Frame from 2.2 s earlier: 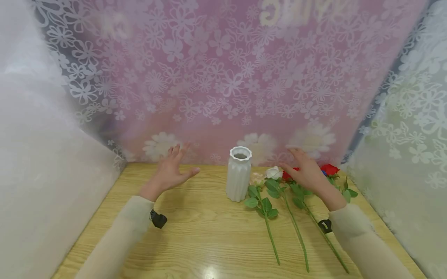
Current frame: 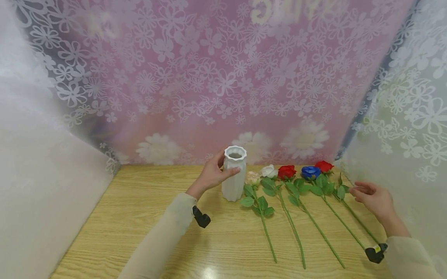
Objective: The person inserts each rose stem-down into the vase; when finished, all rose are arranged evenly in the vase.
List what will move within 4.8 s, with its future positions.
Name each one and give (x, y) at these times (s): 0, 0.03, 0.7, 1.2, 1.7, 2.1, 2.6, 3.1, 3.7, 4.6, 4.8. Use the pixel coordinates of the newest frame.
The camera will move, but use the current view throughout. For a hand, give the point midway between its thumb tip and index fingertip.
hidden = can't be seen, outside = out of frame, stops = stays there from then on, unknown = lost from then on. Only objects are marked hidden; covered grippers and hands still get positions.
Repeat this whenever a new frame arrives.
red rose: (339, 195) (339, 195) (339, 195) (339, 195) (343, 194) (343, 192) (349, 176) (336, 157) (311, 141) (308, 130) (302, 128)
right hand: (352, 186) (352, 187) (355, 199) (353, 201) (352, 201) (352, 197) (358, 184) (341, 167) (311, 148) (299, 131) (293, 132)

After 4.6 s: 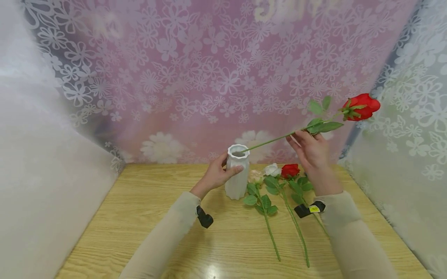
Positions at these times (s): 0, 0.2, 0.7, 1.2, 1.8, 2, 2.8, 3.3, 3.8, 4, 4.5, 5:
red rose: (312, 128) (305, 126) (288, 127) (276, 123) (254, 127) (248, 132) (243, 137) stops
right hand: (302, 129) (296, 131) (280, 131) (268, 133) (251, 141) (249, 145) (267, 147) (302, 158) (327, 170) (335, 175) (345, 188) (340, 196)

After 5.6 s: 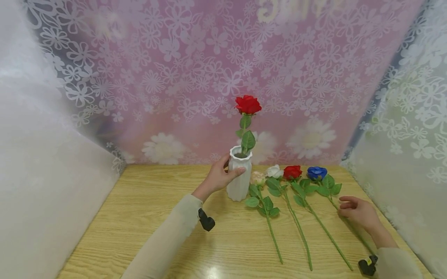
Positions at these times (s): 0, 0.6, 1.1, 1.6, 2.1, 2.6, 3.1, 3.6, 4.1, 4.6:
blue rose: (330, 198) (335, 199) (335, 177) (318, 160) (307, 144) (300, 136) (292, 130) (270, 131) (261, 135) (256, 137)
right hand: (342, 203) (341, 203) (338, 181) (321, 161) (306, 146) (299, 136) (290, 132) (268, 136) (259, 140) (255, 142)

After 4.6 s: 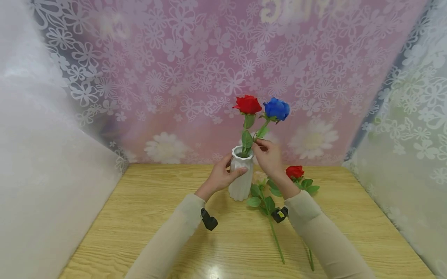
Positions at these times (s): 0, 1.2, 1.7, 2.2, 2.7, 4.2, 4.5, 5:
blue rose: (258, 137) (257, 143) (254, 146) stops
right hand: (257, 142) (257, 146) (255, 150) (256, 150) (261, 151) (326, 195) (326, 201) (322, 207)

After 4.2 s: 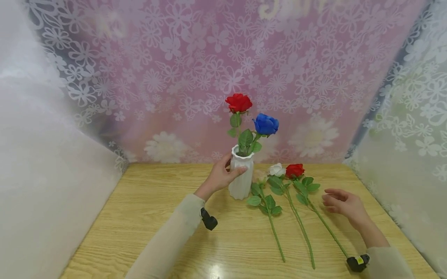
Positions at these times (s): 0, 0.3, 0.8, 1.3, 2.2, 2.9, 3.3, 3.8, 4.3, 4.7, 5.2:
red rose: (307, 198) (307, 198) (307, 198) (307, 198) (315, 199) (315, 167) (308, 144) (291, 127) (296, 125) (304, 123) (291, 127)
right hand: (326, 193) (326, 199) (322, 205) (319, 207) (321, 203) (316, 173) (307, 154) (291, 138) (290, 131) (297, 127) (282, 134)

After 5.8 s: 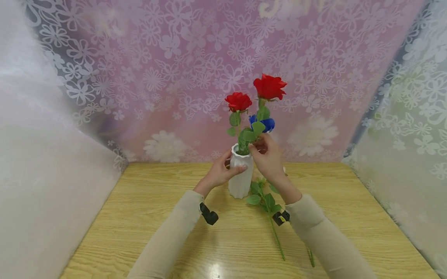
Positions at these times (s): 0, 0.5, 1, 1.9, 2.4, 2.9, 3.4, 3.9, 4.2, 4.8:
red rose: (255, 132) (248, 130) (242, 134) (242, 138) stops
right hand: (255, 141) (251, 140) (245, 143) (270, 144) (290, 153) (297, 165) (294, 186) (295, 199) (293, 202) (290, 192)

